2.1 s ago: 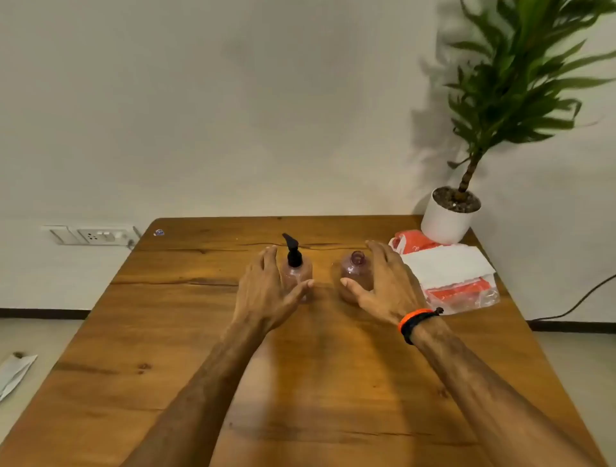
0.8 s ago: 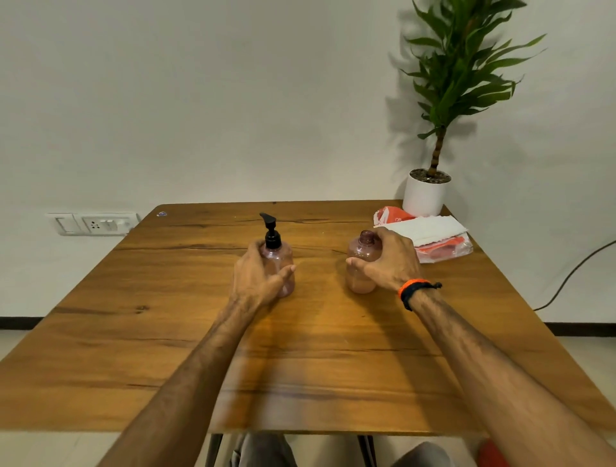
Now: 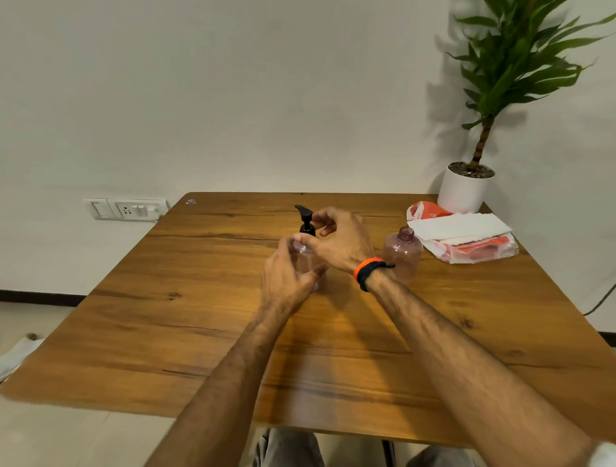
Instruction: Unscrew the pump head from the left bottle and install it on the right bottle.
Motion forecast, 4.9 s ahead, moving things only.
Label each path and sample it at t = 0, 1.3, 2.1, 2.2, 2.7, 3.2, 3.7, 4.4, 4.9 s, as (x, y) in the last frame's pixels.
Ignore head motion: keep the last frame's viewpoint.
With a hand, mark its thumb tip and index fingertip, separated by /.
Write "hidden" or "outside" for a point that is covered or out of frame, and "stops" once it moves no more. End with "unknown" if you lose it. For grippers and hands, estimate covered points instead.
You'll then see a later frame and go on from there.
empty translucent purple bottle: (309, 264) (307, 265) (309, 250) stops
black pump head with tube: (307, 222) (307, 225) (309, 211) stops
left hand: (331, 263)/(303, 243) (327, 262)/(301, 240) (327, 247)/(303, 224) stops
right hand: (293, 233)/(310, 219) (293, 236)/(304, 221) (301, 222)/(309, 208) (298, 220)/(311, 209) (299, 223)/(308, 208) (296, 220)/(308, 208) (299, 220)/(308, 207) (297, 220)/(306, 206) (295, 221)/(307, 211)

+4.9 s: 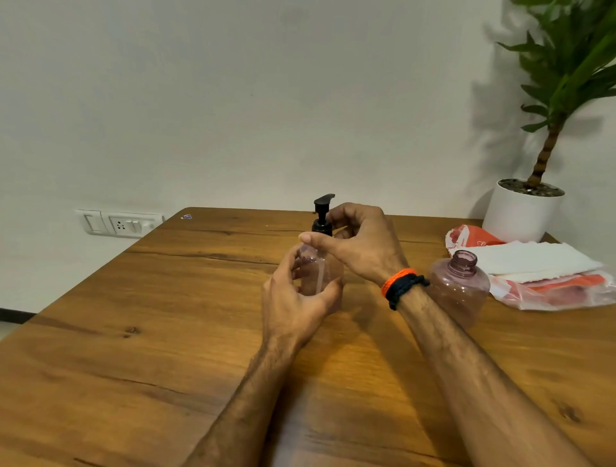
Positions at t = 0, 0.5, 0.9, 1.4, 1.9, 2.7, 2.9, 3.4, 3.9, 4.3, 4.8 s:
translucent purple bottle with soap: (457, 291) (457, 291) (457, 291) (457, 291) (457, 291) (434, 290) (413, 282) (405, 273) stops
black pump head with tube: (322, 219) (356, 160) (339, 177) (367, 151) (484, 123) (486, 156) (445, 180) (411, 213) (415, 221) stops
left hand: (343, 277)/(311, 242) (345, 283)/(311, 238) (344, 282)/(311, 236) (340, 278)/(294, 231) (424, 275)/(359, 212) (469, 306)/(419, 247) (448, 295)/(401, 241) (436, 287)/(390, 237) (433, 287)/(391, 240) stops
right hand: (300, 235)/(317, 223) (332, 175)/(344, 159) (319, 188)/(331, 173) (344, 157)/(357, 147) (453, 130)/(463, 119) (459, 170)/(469, 159) (423, 194)/(434, 183) (396, 236)/(403, 217) (399, 240)/(410, 221) (406, 240)/(411, 223) (403, 247)/(412, 226)

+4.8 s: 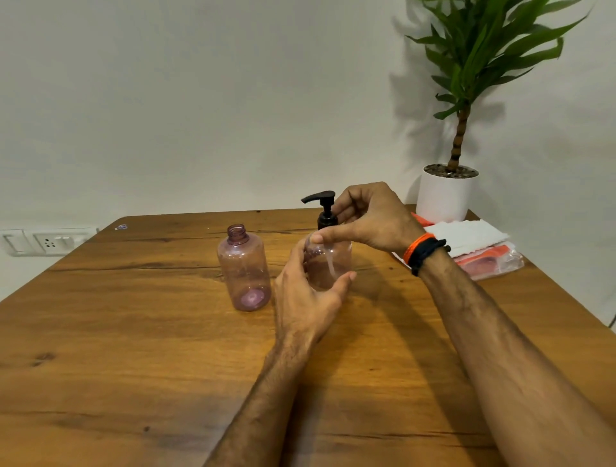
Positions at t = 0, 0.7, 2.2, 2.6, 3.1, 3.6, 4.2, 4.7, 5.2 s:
left hand: (356, 272)/(316, 231) (355, 273)/(317, 231) (354, 272)/(316, 231) (354, 273)/(315, 231) (356, 271)/(316, 231) (356, 271)/(315, 228) (356, 270)/(316, 231) (360, 276)/(314, 230) (341, 301)/(305, 258)
right hand: (315, 236)/(329, 215) (315, 228)/(320, 210) (317, 231)/(321, 214) (320, 237)/(323, 216) (312, 233)/(324, 216) (318, 234)/(321, 215) (303, 224)/(320, 216) (328, 230)/(337, 210) (357, 294)/(350, 261)

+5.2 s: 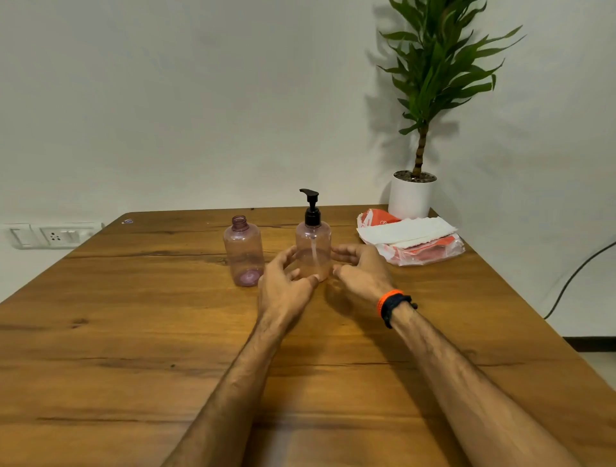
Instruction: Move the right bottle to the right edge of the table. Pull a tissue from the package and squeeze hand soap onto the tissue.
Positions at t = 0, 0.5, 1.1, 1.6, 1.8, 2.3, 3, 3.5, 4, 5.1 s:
empty translucent purple bottle: (244, 253) (244, 253) (244, 253) (254, 251) (284, 252) (459, 261) (501, 272) stops
translucent purple bottle with soap: (314, 249) (324, 241) stops
black pump head with tube: (312, 210) (323, 202) stops
left hand: (321, 275)/(293, 243) (326, 268)/(299, 240) (213, 311)/(202, 296) (211, 310)/(205, 299) (229, 304)/(221, 291) (399, 300)/(385, 283) (415, 306)/(404, 293) (406, 296)/(396, 281) (377, 239)/(374, 229) (390, 244)/(375, 236)
right hand: (334, 271)/(329, 247) (338, 262)/(342, 242) (228, 274)/(266, 234) (232, 265)/(269, 237) (261, 268)/(297, 238) (434, 274)/(473, 249) (475, 282)/(532, 266) (424, 284)/(440, 301) (401, 280)/(419, 294) (397, 274)/(411, 289)

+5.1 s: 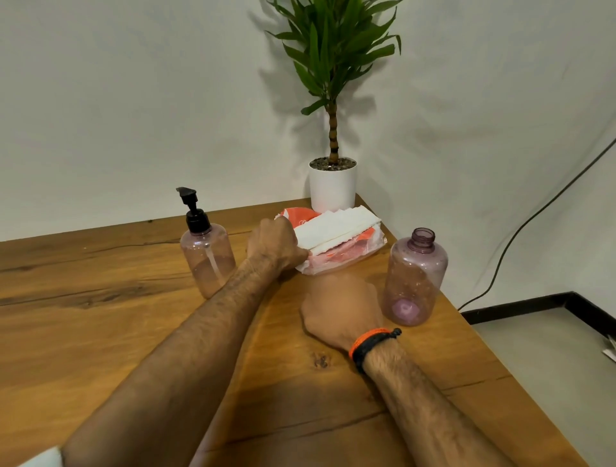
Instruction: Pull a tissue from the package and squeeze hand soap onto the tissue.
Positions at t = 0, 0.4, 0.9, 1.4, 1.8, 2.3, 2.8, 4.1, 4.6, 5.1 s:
translucent purple bottle with soap: (208, 261) (208, 261) (208, 261) (208, 261) (208, 261) (208, 261) (208, 261) (251, 329) (235, 354) (233, 355)
black pump head with tube: (194, 213) (194, 213) (194, 213) (194, 213) (194, 213) (194, 213) (194, 213) (192, 276) (155, 313) (151, 314)
white tissue sheet: (330, 227) (328, 228) (326, 225) (312, 229) (262, 270) (155, 338) (80, 330) (18, 376) outside outside
left hand: (307, 249)/(290, 241) (301, 242)/(294, 234) (302, 232)/(297, 225) (297, 232)/(292, 231) (250, 283)/(237, 276) (170, 316)/(171, 310) (99, 315)/(86, 311) (48, 358)/(38, 354) (14, 379)/(12, 370) (15, 380)/(3, 377)
right hand: (305, 293)/(323, 309) (303, 292)/(321, 308) (303, 292)/(322, 308) (302, 292)/(325, 308) (316, 253)/(290, 282) (189, 337)/(203, 323) (178, 252)/(225, 224) (200, 324)/(168, 235) (176, 363)/(133, 282) (171, 365)/(142, 283)

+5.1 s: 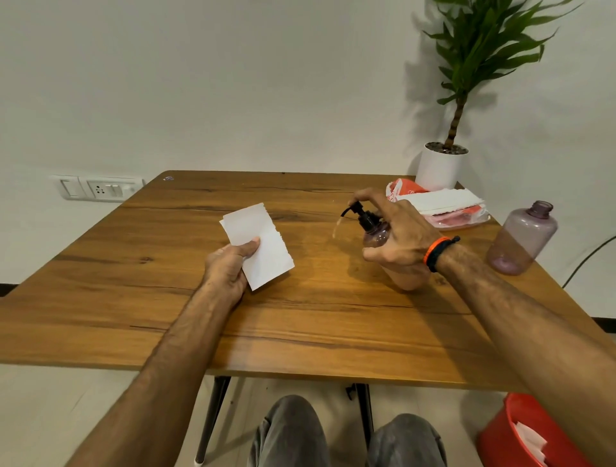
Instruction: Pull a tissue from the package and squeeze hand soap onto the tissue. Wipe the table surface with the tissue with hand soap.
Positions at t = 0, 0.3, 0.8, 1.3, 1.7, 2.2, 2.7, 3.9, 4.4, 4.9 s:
translucent purple bottle with soap: (395, 255) (393, 256) (391, 266) (413, 264) (405, 258) (384, 240) (381, 238) (362, 200) stops
black pump head with tube: (364, 216) (361, 217) (356, 230) (382, 222) (388, 211) (392, 196) (389, 193) (366, 163) stops
white tissue sheet: (258, 246) (258, 246) (256, 245) (258, 245) (260, 246) (261, 247) (263, 249) (310, 252) (345, 253) (385, 228)
left hand: (263, 243)/(252, 241) (264, 242)/(251, 240) (263, 243)/(254, 240) (264, 243)/(253, 240) (265, 241)/(251, 239) (265, 243)/(253, 239) (267, 242)/(255, 239) (315, 244)/(303, 241) (331, 245)/(325, 245) (281, 252)/(275, 242)
right hand: (362, 250)/(351, 199) (360, 251)/(346, 196) (358, 263)/(339, 208) (380, 256)/(370, 204) (375, 244)/(377, 180) (356, 223)/(396, 168) (362, 249)/(391, 223) (336, 234)/(337, 238) (352, 239)/(354, 241) (384, 215)/(388, 213)

